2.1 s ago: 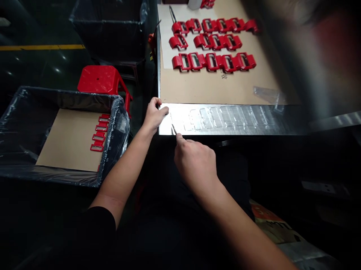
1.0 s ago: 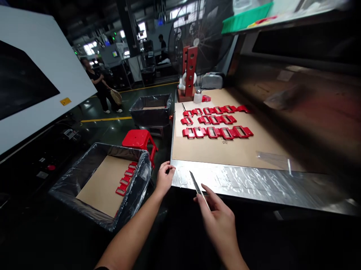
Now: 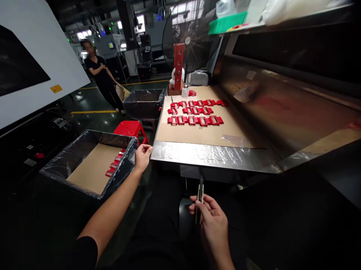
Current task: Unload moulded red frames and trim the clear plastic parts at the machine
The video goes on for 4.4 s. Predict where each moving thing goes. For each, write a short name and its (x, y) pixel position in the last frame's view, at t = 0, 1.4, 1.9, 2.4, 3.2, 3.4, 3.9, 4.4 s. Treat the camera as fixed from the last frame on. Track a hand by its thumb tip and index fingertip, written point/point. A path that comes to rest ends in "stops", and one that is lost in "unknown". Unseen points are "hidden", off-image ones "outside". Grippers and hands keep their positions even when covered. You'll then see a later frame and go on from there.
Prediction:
utility knife: (200, 199) hidden hidden hidden (186, 152) (218, 157) (220, 163) (234, 161)
left hand: (153, 147)/(151, 147) (184, 190)/(181, 187) (177, 192)/(169, 194) (158, 159)/(159, 155) (159, 151)/(159, 149) (166, 151)/(166, 149) (221, 164)/(220, 165) (230, 161)/(231, 161)

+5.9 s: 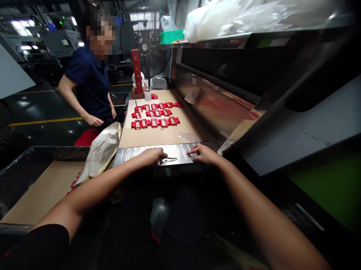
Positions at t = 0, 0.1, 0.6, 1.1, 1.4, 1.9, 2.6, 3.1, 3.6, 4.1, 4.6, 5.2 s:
utility knife: (168, 159) (163, 159) (140, 159) (116, 160) (134, 150) (143, 150) (157, 165) (194, 151) (184, 150) (186, 156) (187, 157) (190, 167)
left hand: (164, 158)/(165, 161) (160, 159)/(159, 162) (137, 159)/(139, 161) (112, 160)/(116, 161) (130, 153)/(133, 150) (138, 152)/(139, 150) (164, 168)/(162, 164) (178, 157)/(181, 153) (179, 156)/(181, 152) (179, 156)/(182, 151) (181, 155)/(187, 149) (185, 156)/(189, 148)
right hand: (192, 159)/(187, 154) (192, 159)/(187, 154) (190, 159)/(187, 155) (188, 158)/(185, 154) (175, 165)/(173, 163) (297, 269)/(294, 260) (248, 238)/(250, 234) (192, 153)/(191, 154) (186, 152)/(185, 152) (190, 161)/(189, 161) (190, 163)/(188, 163) (195, 174)/(191, 174)

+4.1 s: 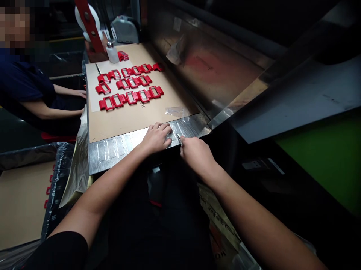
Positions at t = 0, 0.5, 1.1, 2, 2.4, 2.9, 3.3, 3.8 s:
utility knife: (179, 139) (180, 141) (186, 152) (167, 132) (168, 137) (172, 144) (176, 151) (172, 119)
left hand: (170, 138)/(173, 131) (173, 138)/(177, 128) (176, 138)/(179, 126) (160, 140)/(163, 134) (160, 140)/(162, 134) (161, 140)/(164, 131) (161, 140)/(166, 130) (159, 137)/(160, 133)
right hand: (185, 145)/(183, 143) (185, 147)/(182, 146) (194, 160)/(188, 159) (169, 135)/(169, 134) (171, 142)/(170, 135) (175, 149)/(174, 144) (180, 159)/(178, 151) (176, 127)/(172, 119)

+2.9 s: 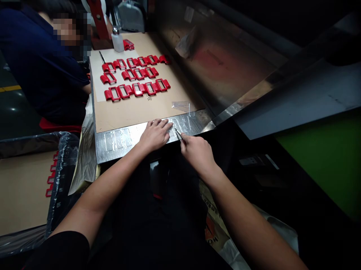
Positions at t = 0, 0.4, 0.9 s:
utility knife: (180, 137) (184, 143) (182, 112)
right hand: (184, 141)/(181, 137) (188, 151)/(186, 144) (186, 120)/(182, 113)

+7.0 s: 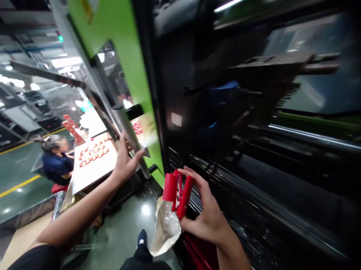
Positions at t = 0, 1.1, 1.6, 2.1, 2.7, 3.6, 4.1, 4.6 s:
red moulded frame: hidden (45, 112) (25, 104) (28, 98) (43, 105) (87, 148) (85, 149) (83, 151)
red moulded frame: hidden (75, 134) (47, 103) (48, 97) (55, 103) (102, 150) (106, 143) (106, 144)
left hand: (139, 151)/(132, 140) (26, 114)/(39, 112) (8, 109)/(20, 105) (14, 104)/(22, 100) (27, 109)/(37, 108) (85, 145)/(84, 145) (85, 147)/(85, 145) (77, 169)/(78, 169)

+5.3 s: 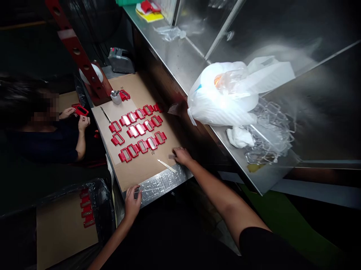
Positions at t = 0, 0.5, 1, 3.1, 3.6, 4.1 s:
clear plastic parts: (174, 157) (177, 173) outside hidden outside outside
left hand: (140, 191)/(141, 187) (165, 207)/(159, 196) outside unknown
right hand: (172, 156)/(173, 153) (180, 181)/(180, 180) outside unknown

